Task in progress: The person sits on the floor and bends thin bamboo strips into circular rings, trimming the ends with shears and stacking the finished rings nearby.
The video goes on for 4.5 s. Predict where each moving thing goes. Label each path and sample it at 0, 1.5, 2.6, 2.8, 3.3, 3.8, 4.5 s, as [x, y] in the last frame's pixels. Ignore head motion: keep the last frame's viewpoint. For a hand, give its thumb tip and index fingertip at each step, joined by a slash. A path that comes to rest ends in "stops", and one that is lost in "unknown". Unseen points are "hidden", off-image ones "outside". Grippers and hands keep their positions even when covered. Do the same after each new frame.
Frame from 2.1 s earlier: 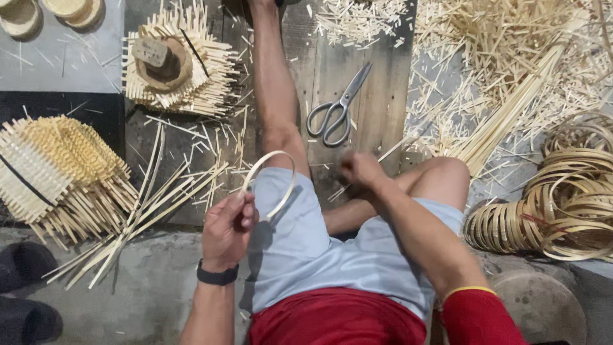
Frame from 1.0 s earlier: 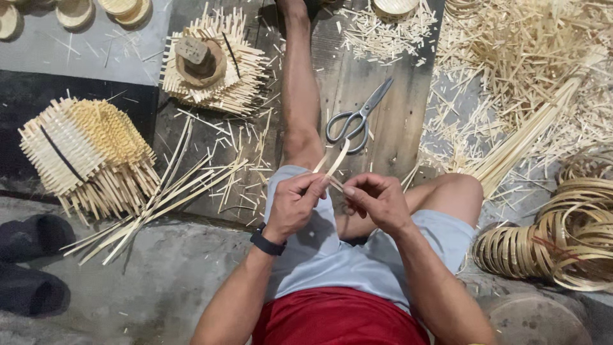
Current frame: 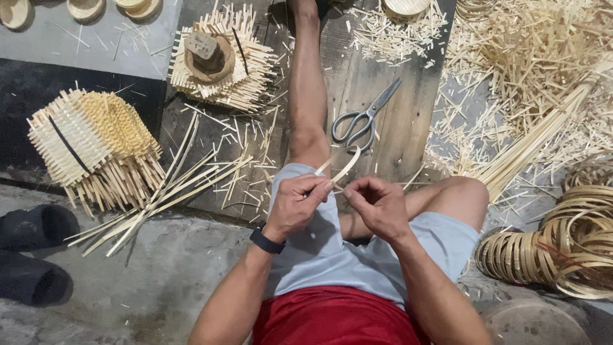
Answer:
bamboo ring strip: [343, 169] [397, 218] [400, 196] [335, 134] [355, 142] [406, 203] [362, 154]
thin bamboo binding strip: [340, 189] [406, 187] [378, 182] [370, 163] [331, 201] [370, 193] [312, 204]
left hand: [329, 185]/[331, 187] [370, 228]/[375, 237] [368, 204]/[374, 214] [327, 160]/[332, 167] [344, 163]/[345, 165] [377, 213]/[380, 219] [331, 159]/[336, 152]
right hand: [348, 193]/[347, 192] [352, 178]/[346, 181] [355, 148]/[351, 159] [347, 166]/[335, 174] [349, 199]/[351, 192] [347, 153]/[350, 162] [350, 199]/[350, 192]

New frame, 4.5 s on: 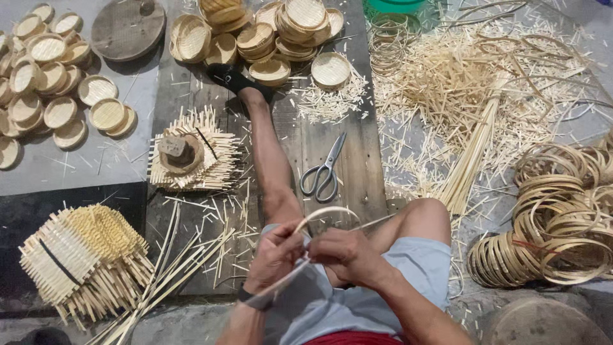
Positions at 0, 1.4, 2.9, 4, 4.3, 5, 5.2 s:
metal shears: [327, 166] [327, 166] [327, 166] [327, 180] [327, 185] [338, 243] [334, 244]
bamboo ring strip: [324, 222] [313, 250] [297, 227] [272, 201] [256, 178] [285, 182] [295, 190]
thin bamboo binding strip: [285, 278] [279, 187] [320, 245] [286, 203] [282, 185] [311, 187] [317, 196]
left hand: [297, 233]/[302, 226] [307, 236]/[312, 237] [288, 222]/[279, 225] [258, 206]/[263, 201] [251, 197]/[253, 190] [276, 199]/[279, 193] [286, 208]/[290, 201]
right hand: [314, 263]/[312, 256] [318, 244]/[321, 227] [340, 223]/[333, 225] [312, 199]/[327, 194] [319, 199]/[329, 200] [342, 271]/[353, 259] [336, 266]/[345, 256]

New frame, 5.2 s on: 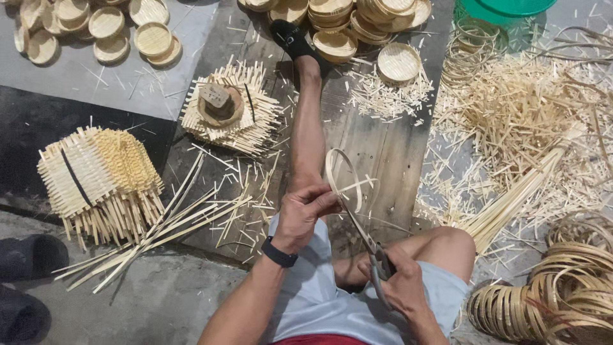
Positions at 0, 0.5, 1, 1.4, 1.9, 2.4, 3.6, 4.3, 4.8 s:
metal shears: [372, 249] [375, 251] [371, 192] [367, 183] stops
bamboo ring strip: [344, 180] [336, 191] [325, 215] [345, 235] [335, 246] [343, 255] hidden hidden hidden
thin bamboo binding strip: [358, 184] [381, 227] hidden hidden hidden hidden hidden hidden hidden
bamboo ring strip: hidden hidden hidden hidden hidden hidden [270, 233] [309, 213] [283, 237]
left hand: [330, 197]/[335, 189] [322, 193]/[324, 191] [299, 184]/[303, 199] [330, 199]/[321, 211] [320, 182]/[327, 215] [325, 182]/[331, 218] [258, 246]/[256, 238] [272, 238]/[270, 233] [219, 216]/[224, 205]
right hand: [364, 266]/[374, 258] [365, 261]/[376, 262] [370, 205]/[373, 203] [362, 193]/[370, 214] [335, 223]/[335, 206] [339, 220]/[341, 213] [351, 185]/[358, 187] [379, 173]/[384, 165] [369, 189]/[363, 200]

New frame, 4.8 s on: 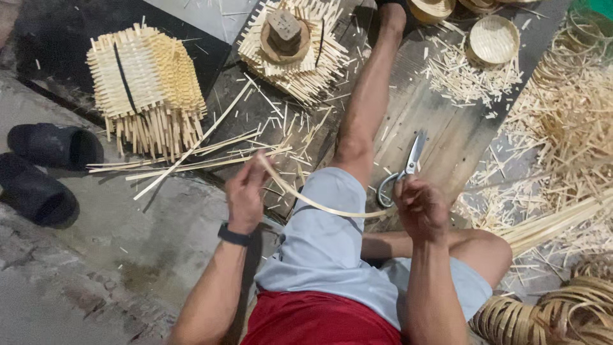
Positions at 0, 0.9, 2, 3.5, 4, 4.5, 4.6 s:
bamboo ring strip: [318, 206] [334, 206] [332, 205] [399, 198] [404, 219] [398, 187] [405, 192]
thin bamboo binding strip: hidden hidden [348, 158] [385, 218] [384, 214] [390, 210] [395, 217]
left hand: [258, 166]/[264, 154] [322, 184]/[321, 190] [336, 197]/[331, 206] [373, 214]/[378, 210] [378, 228]/[382, 226] [378, 201]/[379, 203] [382, 208]/[385, 211]
right hand: [425, 184]/[414, 193] [356, 204]/[350, 189] [345, 202]/[348, 189] [394, 230]/[395, 227] [385, 208]/[388, 207] [409, 230]/[404, 230] [423, 224]/[417, 229]

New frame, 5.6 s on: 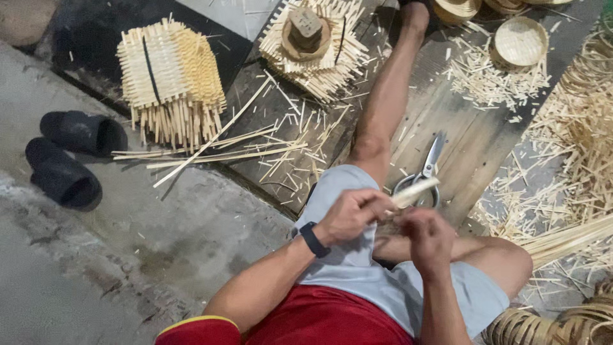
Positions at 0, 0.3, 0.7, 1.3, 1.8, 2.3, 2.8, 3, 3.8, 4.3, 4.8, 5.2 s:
bamboo ring strip: [414, 190] [439, 247] [399, 183] [387, 208] [373, 214] [374, 258] [381, 262] [391, 269] [372, 216] [385, 231] [379, 251] [401, 204]
thin bamboo binding strip: [395, 213] [447, 210] [384, 206] [397, 301] [353, 175] [388, 266] [414, 253] [409, 210] [385, 287] [358, 277] [381, 289] [389, 225]
left hand: [385, 206]/[391, 210] [411, 250]/[409, 261] [383, 221]/[394, 212] [363, 179]/[365, 182] [385, 212]/[388, 203] [382, 221]/[382, 217] [399, 234]/[411, 210] [402, 240]/[406, 232] [391, 208]/[395, 212] [394, 217]/[393, 216] [392, 218]/[380, 225] [398, 196]/[383, 189]
right hand: [412, 212]/[403, 217] [401, 207]/[399, 223] [394, 227]/[396, 214] [416, 255]/[415, 254] [399, 216]/[390, 213] [400, 215]/[401, 211] [407, 209]/[399, 215] [414, 201]/[411, 216] [400, 230]/[401, 219] [410, 216]/[417, 218] [393, 231]/[399, 226] [414, 226]/[416, 225]

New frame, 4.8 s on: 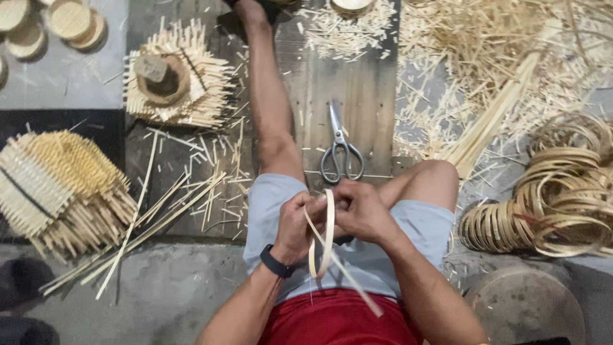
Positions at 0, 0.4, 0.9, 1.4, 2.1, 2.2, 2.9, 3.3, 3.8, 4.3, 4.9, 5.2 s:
bamboo ring strip: [323, 233] [316, 183] [324, 183] [293, 140] [257, 147] [287, 156] [327, 247] [315, 204] [327, 191] [329, 196] [334, 220] [326, 216]
thin bamboo binding strip: [340, 266] [311, 208] [311, 200] [323, 202] [336, 182] [338, 177] [331, 206] [351, 180] [377, 147] [370, 138] [351, 182] [358, 180]
left hand: [320, 197]/[314, 210] [309, 178]/[293, 178] [313, 177]/[306, 180] [304, 183]/[303, 174] [300, 183]/[307, 168] [292, 176]/[293, 167] [310, 166]/[317, 204] [294, 151]/[299, 176] [293, 164]/[303, 180] [301, 164]/[305, 183] [313, 173]/[315, 195] [309, 178]/[309, 203]
right hand: [326, 209]/[330, 201] [328, 199]/[330, 196] [311, 233]/[330, 245] [336, 230]/[342, 243] [337, 239]/[338, 242] [376, 193]/[376, 184] [320, 212]/[325, 202] [344, 165]/[334, 178] [357, 156]/[355, 173] [350, 154]/[342, 171] [340, 182]/[343, 181] [335, 187]/[334, 180]

